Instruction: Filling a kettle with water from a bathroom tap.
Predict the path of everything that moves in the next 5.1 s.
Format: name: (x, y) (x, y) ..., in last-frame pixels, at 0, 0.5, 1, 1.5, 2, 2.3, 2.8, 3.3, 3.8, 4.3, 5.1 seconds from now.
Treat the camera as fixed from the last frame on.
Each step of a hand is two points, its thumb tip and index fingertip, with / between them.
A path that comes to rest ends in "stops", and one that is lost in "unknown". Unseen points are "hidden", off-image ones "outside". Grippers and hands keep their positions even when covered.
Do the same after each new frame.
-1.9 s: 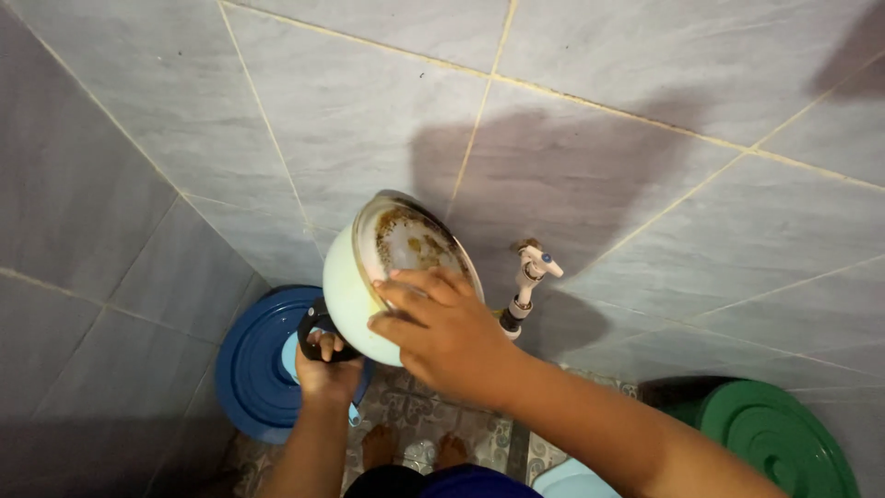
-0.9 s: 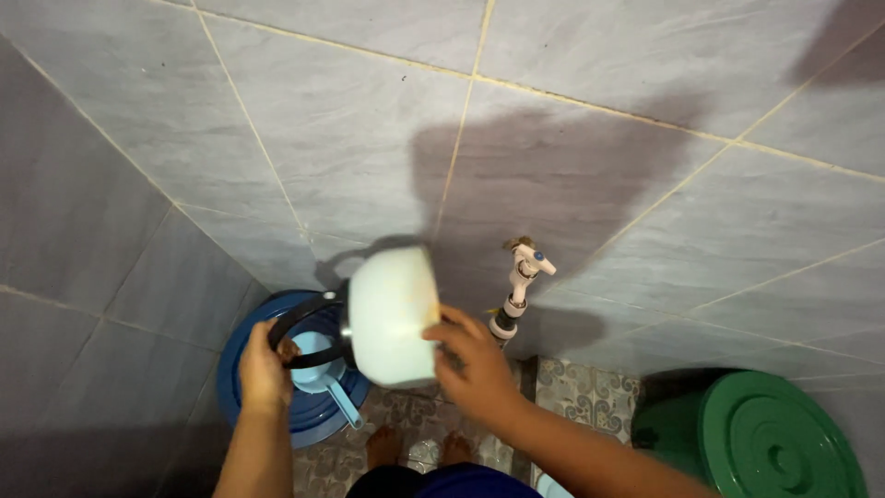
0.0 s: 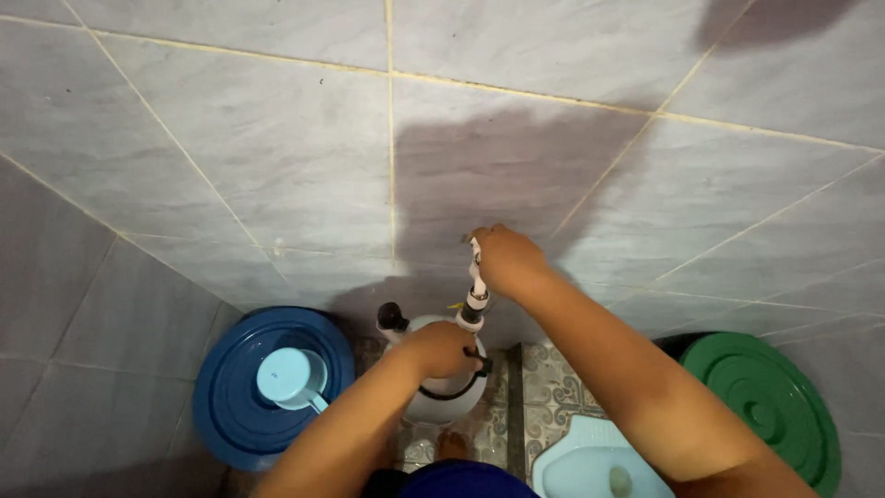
white kettle with black handle: (440, 369) (459, 356) (462, 364) (462, 362) (467, 364) (468, 362) (461, 353) (461, 345) (451, 337) stops
left hand: (477, 368)/(468, 360) (504, 346)/(490, 338) (505, 342)/(489, 332) (504, 335)/(488, 328) (489, 333)/(491, 294) (467, 358)/(415, 315) (457, 370)/(406, 336) (450, 406)/(457, 364) (442, 413)/(454, 365) stops
right hand: (481, 264)/(473, 237) (482, 247)/(500, 236) (475, 254)/(503, 240) (488, 256)/(470, 240) (488, 324)/(489, 297) (487, 313)/(498, 304) (479, 309)/(491, 291) (477, 301)/(490, 284) stops

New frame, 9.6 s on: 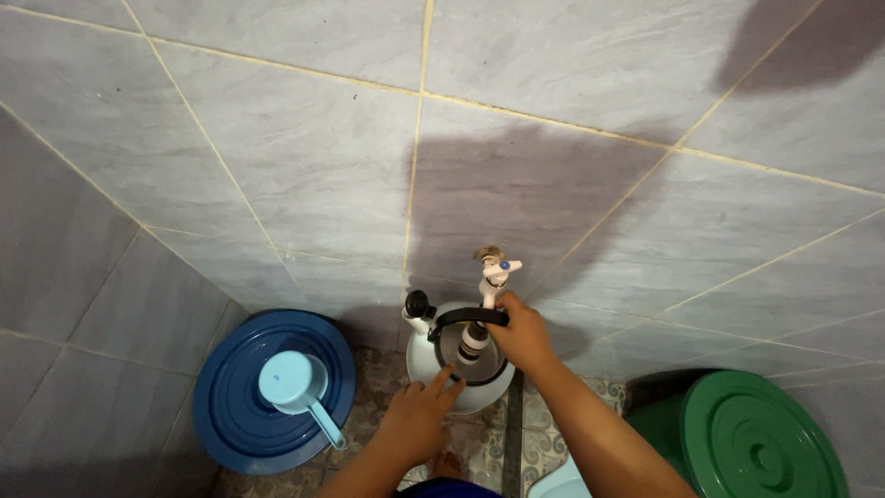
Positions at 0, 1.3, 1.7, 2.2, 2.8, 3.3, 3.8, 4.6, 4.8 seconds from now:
left hand: (443, 437)/(462, 384) (443, 432)/(460, 381) (445, 430)/(460, 381) (444, 429)/(461, 381) (443, 432)/(461, 380) (443, 429)/(461, 380) (448, 415)/(463, 374) (462, 414)/(470, 375) (453, 407)/(468, 374)
right hand: (484, 318)/(495, 306) (482, 318)/(494, 306) (482, 317)/(494, 307) (484, 318)/(495, 306) (482, 317)/(493, 307) (481, 317)/(493, 306) (485, 316)/(505, 305) (486, 302)/(510, 279) (482, 300)/(512, 256)

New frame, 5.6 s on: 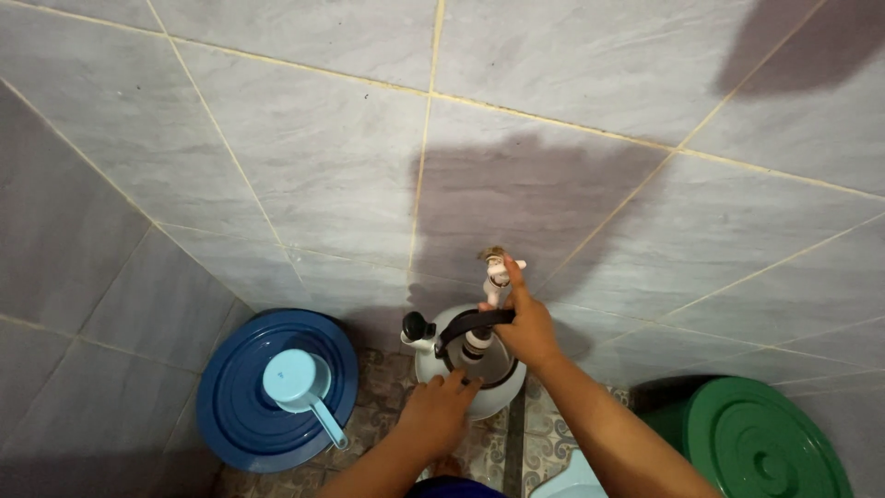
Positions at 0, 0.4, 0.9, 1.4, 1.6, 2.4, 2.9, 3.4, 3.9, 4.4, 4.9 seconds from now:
right hand: (479, 308)/(509, 253) (487, 309)/(507, 287) (492, 320)/(489, 298) (492, 323)/(486, 300) (492, 323)/(485, 301) (484, 316)/(485, 302) stops

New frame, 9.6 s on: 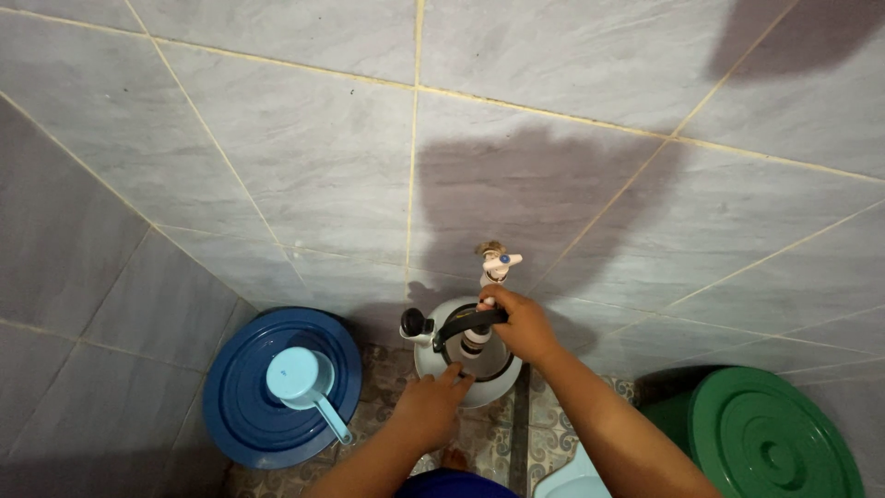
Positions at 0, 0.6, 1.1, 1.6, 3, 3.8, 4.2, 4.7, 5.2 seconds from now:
left hand: (450, 419)/(470, 376) (451, 419)/(469, 377) (451, 423)/(470, 377) (449, 422)/(470, 376) (452, 417)/(470, 383) (425, 348)/(414, 323) (425, 350)/(414, 334) stops
right hand: (480, 309)/(483, 297) (479, 309)/(483, 298) (480, 311)/(484, 297) (479, 307)/(483, 296) (480, 309)/(484, 298) (481, 314)/(485, 302) (485, 313)/(489, 296) (488, 309)/(513, 307) (489, 314)/(501, 313)

